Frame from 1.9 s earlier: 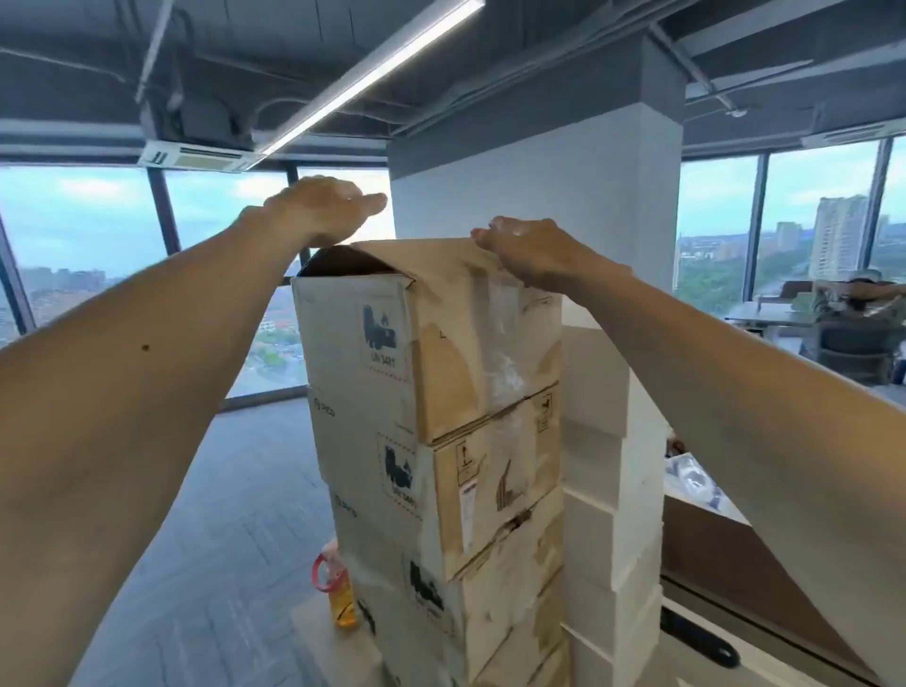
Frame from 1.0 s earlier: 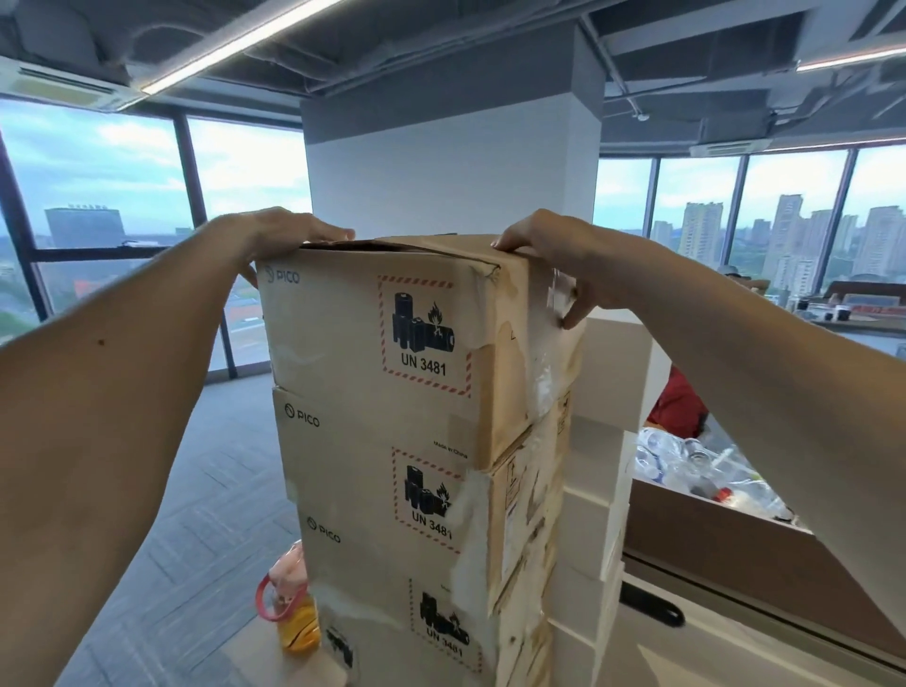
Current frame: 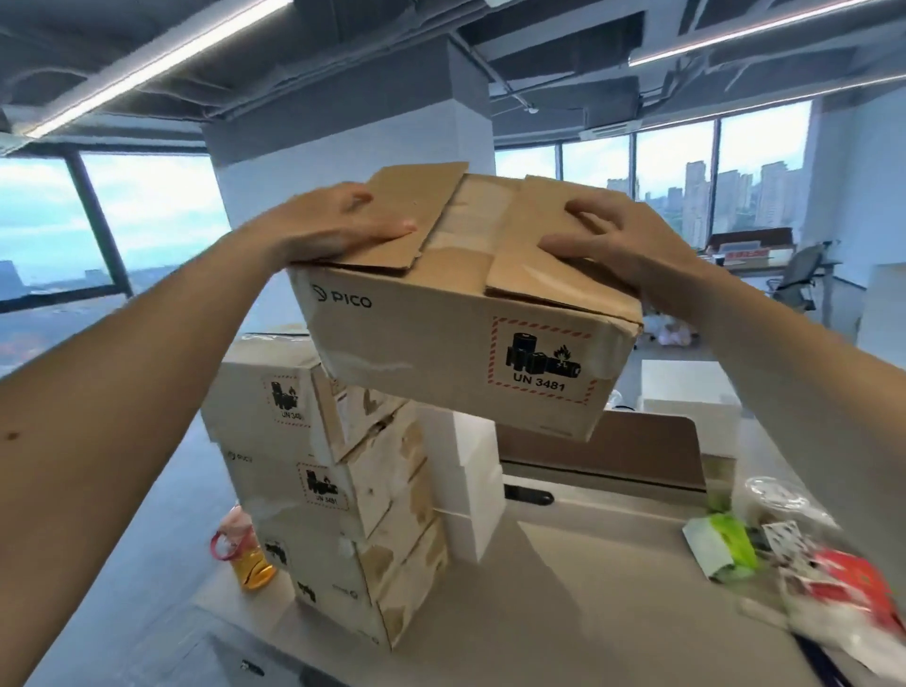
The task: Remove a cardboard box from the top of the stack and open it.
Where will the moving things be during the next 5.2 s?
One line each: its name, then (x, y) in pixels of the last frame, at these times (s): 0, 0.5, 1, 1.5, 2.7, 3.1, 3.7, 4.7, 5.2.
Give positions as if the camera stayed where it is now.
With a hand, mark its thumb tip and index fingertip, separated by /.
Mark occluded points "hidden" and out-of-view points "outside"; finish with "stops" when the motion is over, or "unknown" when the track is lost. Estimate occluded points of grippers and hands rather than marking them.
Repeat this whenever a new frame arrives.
brown PICO cardboard box: (467, 300) (647, 472) (601, 562) (599, 586) (617, 586) (617, 600) (613, 599) (599, 615) (602, 601)
left hand: (412, 217)/(376, 189) (583, 420)/(528, 376) (572, 557)/(538, 515) (578, 602)/(545, 565) (498, 566)/(494, 507) (530, 584)/(529, 553) (569, 588)/(582, 550) (558, 575)/(583, 542) (572, 509)/(570, 481)
right hand: (542, 236)/(553, 206) (689, 437)/(707, 387) (650, 584)/(666, 540) (649, 633)/(664, 590) (797, 659)/(826, 609) (775, 680)/(779, 644) (644, 660)/(659, 626) (672, 683)/outside outside

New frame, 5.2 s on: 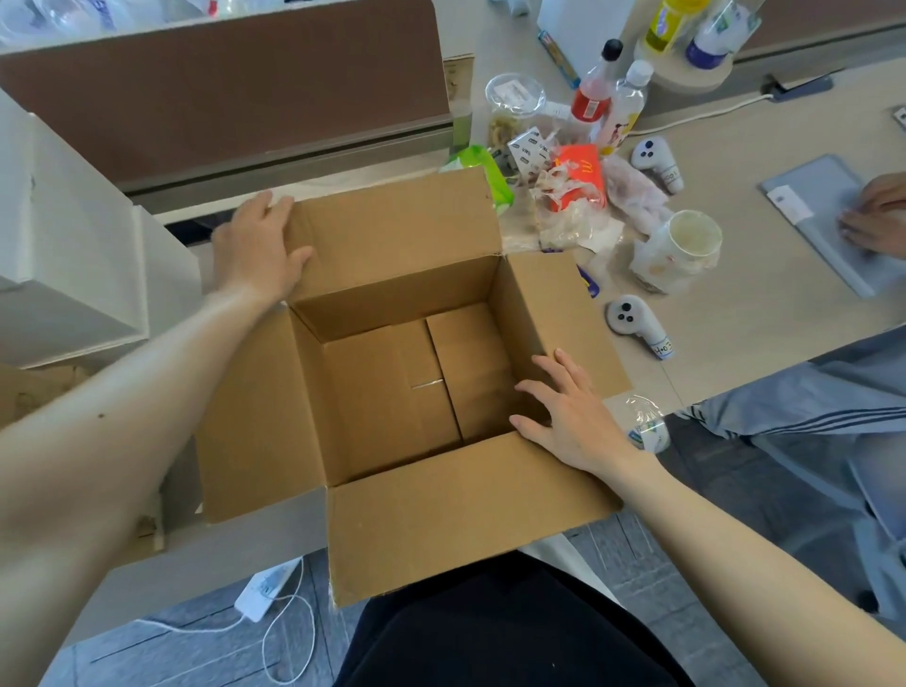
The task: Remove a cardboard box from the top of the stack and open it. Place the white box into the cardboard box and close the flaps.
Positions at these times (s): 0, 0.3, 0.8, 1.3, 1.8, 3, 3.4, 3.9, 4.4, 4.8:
left hand: (312, 249)/(288, 200) (368, 309)/(342, 273) (347, 302)/(341, 289) (301, 323)/(288, 298) (141, 204)/(108, 169) unknown
right hand: (512, 414)/(516, 388) (511, 412)/(516, 376) (529, 396)/(528, 350) (520, 320)/(510, 284) (382, 188)/(359, 145) unknown

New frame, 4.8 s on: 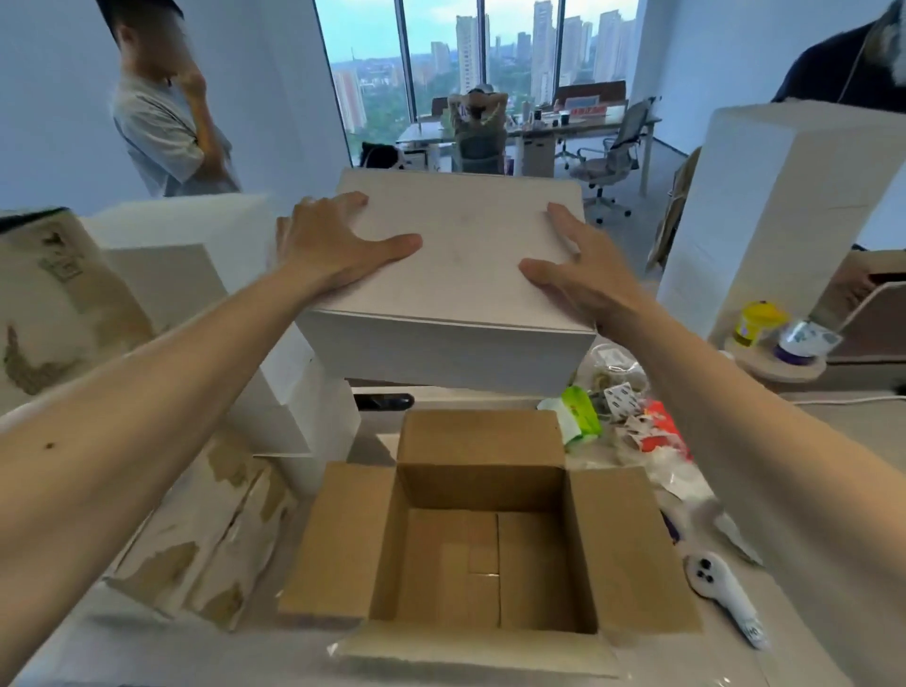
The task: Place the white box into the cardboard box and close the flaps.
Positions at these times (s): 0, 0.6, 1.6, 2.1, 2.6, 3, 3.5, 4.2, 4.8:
brown PICO cardboard box: (484, 545) (484, 545) (484, 545) (484, 545) (484, 545) (475, 533) (476, 533) (478, 535) (473, 514)
white box: (450, 276) (499, 423) (478, 522) (481, 533) (480, 543) stops
left hand: (417, 230)/(363, 195) (468, 409)/(416, 368) (445, 515)/(406, 475) (448, 532)/(410, 492) (435, 546)/(407, 509) (394, 521)/(368, 487) (366, 488)/(339, 445) (425, 531)/(422, 497) (406, 447)/(398, 443)
right hand: (519, 262)/(551, 207) (548, 427)/(585, 368) (519, 527)/(551, 471) (514, 536)/(546, 485) (526, 556)/(547, 518) (580, 517)/(597, 494) (618, 499)/(630, 486) (602, 603)/(548, 568) (565, 558)/(591, 523)

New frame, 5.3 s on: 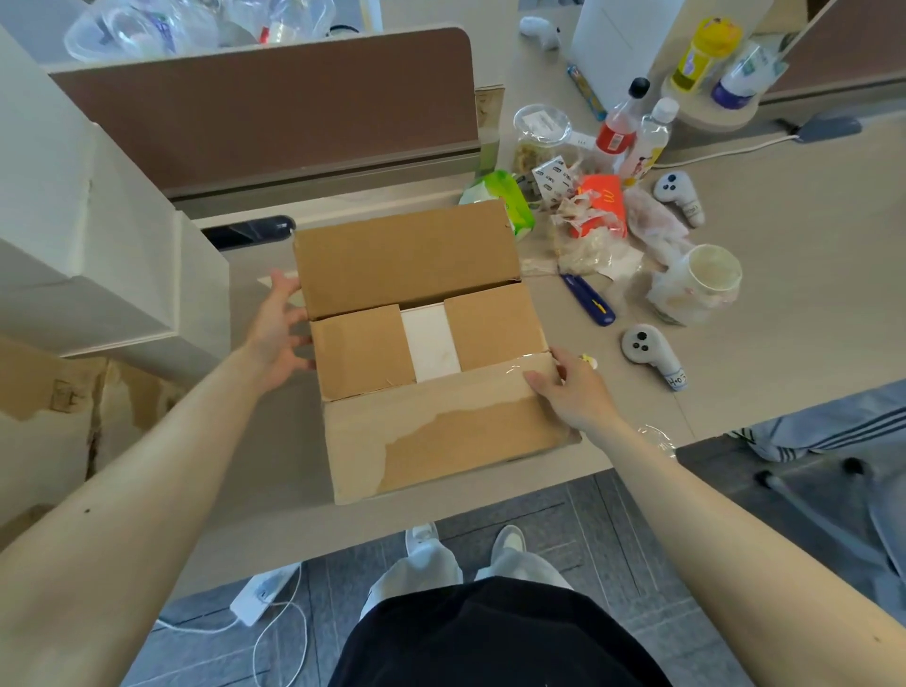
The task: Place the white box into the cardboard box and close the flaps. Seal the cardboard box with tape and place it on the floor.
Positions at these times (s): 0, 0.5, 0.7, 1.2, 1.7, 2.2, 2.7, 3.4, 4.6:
brown PICO cardboard box: (432, 361) (442, 389) (446, 393) (455, 390) (463, 397) (470, 395) (472, 395) (465, 394) (431, 398)
roll of clear packing tape: (657, 443) (657, 443) (657, 443) (657, 443) (657, 443) (684, 483) (695, 487) (707, 429) (382, 385)
left hand: (282, 266)/(316, 276) (370, 350)/(347, 339) (380, 368)/(356, 343) (478, 374)/(485, 337) (521, 373)/(503, 339) (519, 371)/(500, 337) (520, 372)/(502, 337) (536, 357)/(517, 341) (305, 393)/(307, 409)
right hand: (528, 368)/(538, 347) (533, 372)/(535, 363) (539, 377)/(541, 366) (586, 384)/(583, 383) (662, 442)/(682, 441) (665, 450)/(681, 443) (672, 456)/(670, 465) (659, 386)/(658, 403) (370, 381)/(423, 384)

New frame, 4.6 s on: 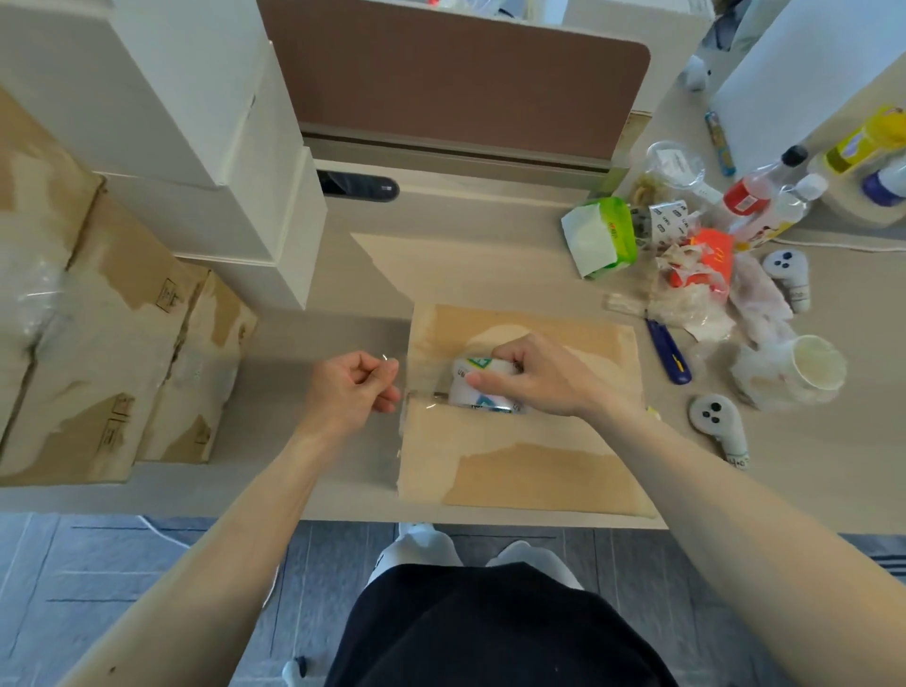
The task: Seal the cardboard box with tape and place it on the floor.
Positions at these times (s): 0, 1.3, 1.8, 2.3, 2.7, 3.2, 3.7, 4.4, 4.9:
brown PICO cardboard box: (524, 411) (521, 412) (529, 413) (541, 413) (543, 414) (540, 412) (542, 412) stops
roll of clear packing tape: (486, 384) (464, 383) (558, 387) (565, 391) (565, 391) (564, 397) (623, 398) (652, 404) (644, 400)
left hand: (392, 364)/(390, 380) (413, 350)/(420, 335) (422, 355)/(425, 338) (460, 361)/(463, 331) (468, 364)/(461, 330) (472, 373)/(460, 329) (470, 371)/(461, 327) (510, 372)/(501, 326) (560, 375)/(539, 336)
right hand: (468, 375)/(519, 394) (422, 364)/(479, 374) (532, 367)/(584, 383) (545, 366)/(596, 386) (548, 355)/(593, 384) (539, 370)/(588, 389) (602, 377)/(661, 390) (640, 382)/(678, 409) (660, 388)/(669, 413)

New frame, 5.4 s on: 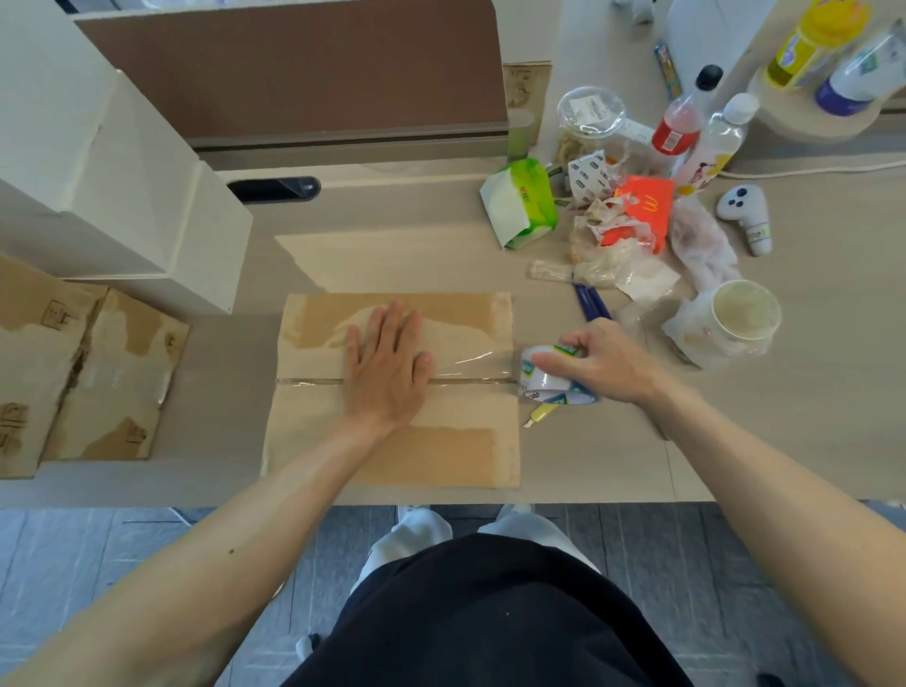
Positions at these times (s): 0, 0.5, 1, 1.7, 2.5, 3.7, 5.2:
roll of clear packing tape: (556, 375) (574, 396) (528, 395) (525, 398) (525, 398) (551, 401) (564, 381)
small yellow utility knife: (542, 411) (542, 411) (548, 404) (556, 396) (590, 372) (516, 425) (513, 436)
left hand: (420, 349)/(412, 310) (442, 353)/(433, 311) (427, 358)/(414, 315) (498, 348)/(494, 307) (489, 349)/(493, 322) (525, 399)/(533, 396) (537, 389)/(542, 371)
right hand: (531, 356)/(590, 373) (539, 372)/(597, 384) (502, 379)/(545, 390) (558, 399)/(544, 373) (592, 384)/(590, 396) (514, 429)/(519, 445) (522, 442)/(521, 461)

